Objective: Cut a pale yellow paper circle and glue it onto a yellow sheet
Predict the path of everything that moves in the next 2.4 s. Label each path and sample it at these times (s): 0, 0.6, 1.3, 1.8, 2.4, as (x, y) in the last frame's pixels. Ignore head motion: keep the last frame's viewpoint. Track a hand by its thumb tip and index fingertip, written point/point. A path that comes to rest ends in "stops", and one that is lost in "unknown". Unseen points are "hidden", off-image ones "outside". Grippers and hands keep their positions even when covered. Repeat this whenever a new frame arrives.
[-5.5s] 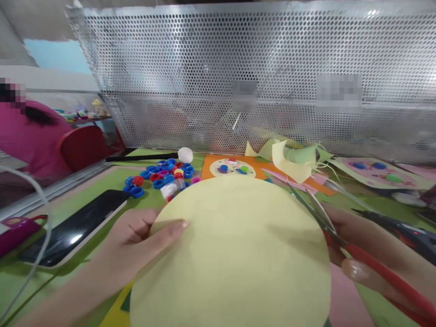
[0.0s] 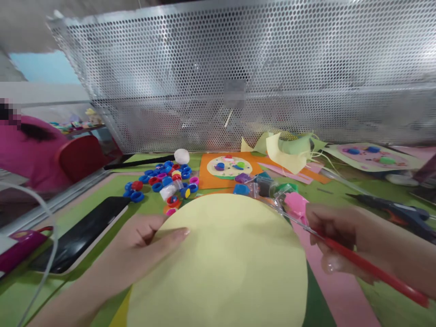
pale yellow paper circle: (219, 268) (233, 230) (251, 206) (247, 199) (255, 184)
red-handled scissors: (327, 242) (337, 178) (320, 185) (322, 185) (338, 183)
left hand: (188, 231)/(174, 255) (202, 188)/(205, 200) (205, 210)/(212, 203) (205, 218)/(205, 192) (215, 227)/(214, 201)
right hand: (304, 264)/(327, 249) (322, 166)/(319, 175) (292, 198)/(303, 187) (291, 195)/(301, 186) (302, 188)/(311, 178)

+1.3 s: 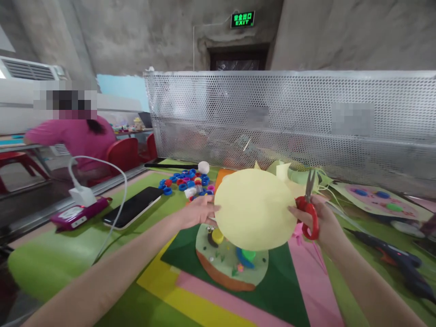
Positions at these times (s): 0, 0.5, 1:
pale yellow paper circle: (255, 209) (253, 204) (260, 193)
red-handled scissors: (308, 203) (309, 203) (319, 203)
left hand: (224, 203)/(227, 203) (222, 210)/(222, 195) (229, 214)/(229, 201)
right hand: (286, 209)/(297, 204) (286, 206)/(295, 203) (293, 202)/(303, 198)

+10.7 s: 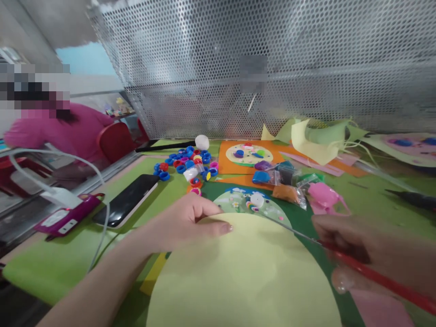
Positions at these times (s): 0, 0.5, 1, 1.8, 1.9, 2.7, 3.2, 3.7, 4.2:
pale yellow paper circle: (243, 283) (203, 165) (301, 148) (305, 157) (305, 156) (308, 158) (302, 161) (294, 168) (275, 176)
red-handled scissors: (335, 253) (347, 159) (367, 165) (373, 160) (371, 159) (375, 160) (364, 161) (360, 162) (351, 179)
left hand: (231, 228)/(208, 242) (183, 137)/(184, 142) (248, 185)/(235, 168) (242, 252)/(258, 218) (240, 247)/(256, 213) (236, 291)/(267, 277) (400, 326)/(408, 313) outside (238, 180)/(230, 169)
right hand: (315, 278)/(339, 262) (338, 144)/(334, 154) (349, 152)/(344, 152) (358, 152)/(355, 153) (356, 153)/(356, 154) (347, 155)/(369, 160) (352, 152)/(346, 153) (348, 152)/(341, 152) (316, 181)/(330, 170)

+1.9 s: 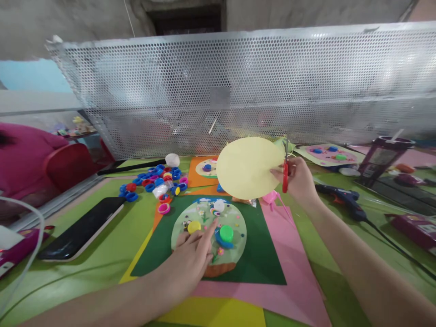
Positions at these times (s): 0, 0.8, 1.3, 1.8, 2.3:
pale yellow paper circle: (250, 167) (250, 168) (250, 171) (245, 177) (226, 184)
red-handled scissors: (285, 166) (286, 167) (284, 168) (282, 168) (269, 180)
left hand: (204, 250)/(215, 217) (192, 279)/(211, 258) (300, 273)/(306, 264) (336, 325)/(340, 312) (198, 191)/(193, 183)
right hand: (277, 163)/(278, 163) (271, 165)/(284, 166) (276, 162)/(275, 162) (274, 162)/(271, 162) (251, 184)/(260, 176)

